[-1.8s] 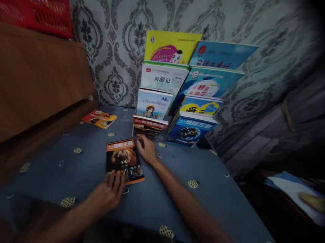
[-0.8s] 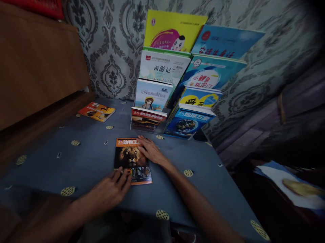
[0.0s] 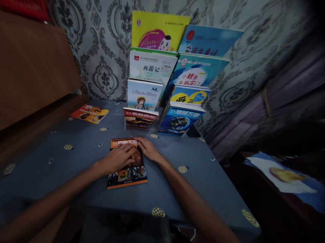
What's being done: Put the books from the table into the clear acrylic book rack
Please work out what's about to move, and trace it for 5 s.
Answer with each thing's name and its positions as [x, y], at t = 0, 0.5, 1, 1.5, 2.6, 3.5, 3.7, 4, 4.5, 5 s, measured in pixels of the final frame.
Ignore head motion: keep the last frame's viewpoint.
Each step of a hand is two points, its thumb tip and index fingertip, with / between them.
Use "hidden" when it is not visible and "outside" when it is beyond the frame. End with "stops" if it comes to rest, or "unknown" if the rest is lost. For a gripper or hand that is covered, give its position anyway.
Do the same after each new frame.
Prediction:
black and orange lion-cover book: [126, 162] [127, 162] [114, 156] [113, 155] [114, 156] [114, 158] [115, 160] [118, 161] [118, 160] [124, 154]
left hand: [133, 160]/[136, 151] [138, 167]/[144, 162] [133, 168]/[123, 173] [136, 157]/[139, 149] [133, 157]/[138, 151] [122, 140]/[124, 139] [121, 140]/[121, 141] [121, 140]/[119, 140] [121, 140]/[118, 140] [127, 141]/[132, 140]
right hand: [138, 142]/[131, 138] [138, 141]/[133, 137] [141, 138]/[136, 139] [140, 138]/[136, 140] [144, 141]/[140, 142] [135, 153]/[135, 152] [136, 151]/[136, 151] [131, 157]/[131, 158] [118, 188]/[118, 179] [139, 156]/[134, 150]

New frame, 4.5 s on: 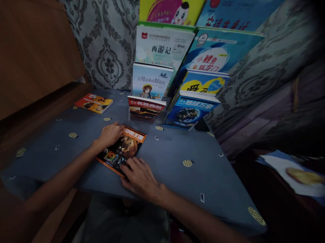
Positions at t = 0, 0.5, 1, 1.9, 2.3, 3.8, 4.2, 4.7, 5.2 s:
black and orange lion-cover book: [121, 150] [127, 145] [127, 144] [126, 144] [126, 145] [130, 143] [131, 135] [132, 131] [134, 129]
left hand: [124, 130]/[122, 131] [131, 132]/[136, 130] [130, 145]/[144, 147] [115, 145]/[123, 140] [115, 145]/[123, 140] [122, 135]/[125, 133] [118, 119]/[124, 121] [110, 116]/[122, 119] [114, 115]/[125, 119]
right hand: [121, 176]/[121, 168] [142, 147]/[137, 141] [141, 131]/[137, 129] [129, 160]/[126, 152] [110, 176]/[108, 163] [141, 148]/[146, 134] [146, 137]/[142, 132] [148, 139]/[143, 137] [148, 139]/[143, 135]

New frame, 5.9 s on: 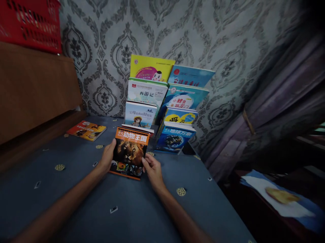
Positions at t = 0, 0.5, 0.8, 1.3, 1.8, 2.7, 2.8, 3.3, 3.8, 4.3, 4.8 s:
black and orange lion-cover book: [129, 153] [136, 140] [135, 135] [138, 127] [136, 129] [137, 134] stops
left hand: [117, 138]/[123, 143] [126, 130]/[129, 131] [125, 125]/[128, 128] [126, 119]/[127, 125] [123, 123]/[126, 125] [125, 127]/[126, 129] stops
right hand: [141, 158]/[139, 154] [147, 143]/[145, 141] [147, 139]/[146, 136] [150, 130]/[148, 126] [148, 133]/[146, 129] [149, 139]/[149, 137] stops

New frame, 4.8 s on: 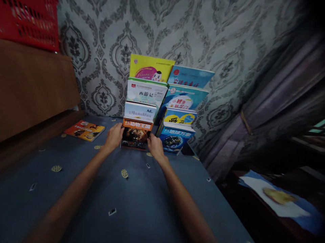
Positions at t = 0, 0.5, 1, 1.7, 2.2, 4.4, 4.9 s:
orange and yellow illustrated storybook: [85, 130] [85, 130] [85, 130] [85, 130] [85, 130] hidden [93, 148]
left hand: [123, 128]/[125, 129] [122, 127]/[125, 129] [123, 127]/[125, 130] [122, 126]/[123, 122] [119, 129]/[124, 125] unknown
right hand: [149, 139]/[149, 137] [149, 139]/[148, 138] [149, 139]/[148, 138] [150, 138]/[149, 137] [148, 139]/[148, 142] [130, 155]/[132, 154] [130, 154]/[132, 155]

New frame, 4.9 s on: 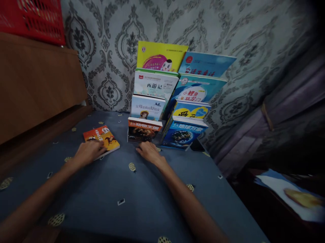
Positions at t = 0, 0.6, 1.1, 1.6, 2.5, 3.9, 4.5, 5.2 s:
orange and yellow illustrated storybook: [101, 142] [105, 150] [123, 174] [128, 180] [128, 178] stops
left hand: [104, 148]/[102, 147] [102, 138]/[101, 134] [122, 154]/[122, 148] [114, 149]/[118, 143] [134, 173]/[141, 170] [118, 164]/[125, 160] [117, 164]/[120, 156] [117, 159]/[116, 149]
right hand: [137, 149]/[139, 150] [140, 158]/[139, 158] [141, 156]/[138, 153] [110, 169]/[108, 161] [142, 159]/[136, 152] outside/[106, 203] [133, 209]/[133, 178] [134, 167]/[136, 154]

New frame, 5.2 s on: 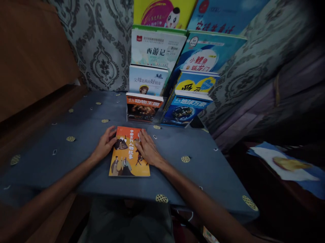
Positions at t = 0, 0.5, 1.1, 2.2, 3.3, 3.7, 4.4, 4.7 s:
orange and yellow illustrated storybook: [130, 151] [131, 149] [141, 136] [128, 147] stops
left hand: [118, 136]/[117, 127] [125, 137]/[126, 135] [120, 137]/[129, 132] [120, 152]/[126, 147] [133, 169]/[143, 165] [118, 165]/[127, 163] [104, 155]/[122, 154] [112, 146]/[128, 148]
right hand: [135, 143]/[137, 132] [140, 137]/[145, 128] [152, 138]/[147, 132] [113, 134]/[112, 127] [135, 140]/[131, 132] [131, 167]/[126, 153] [135, 178]/[132, 156] [137, 159]/[135, 145]

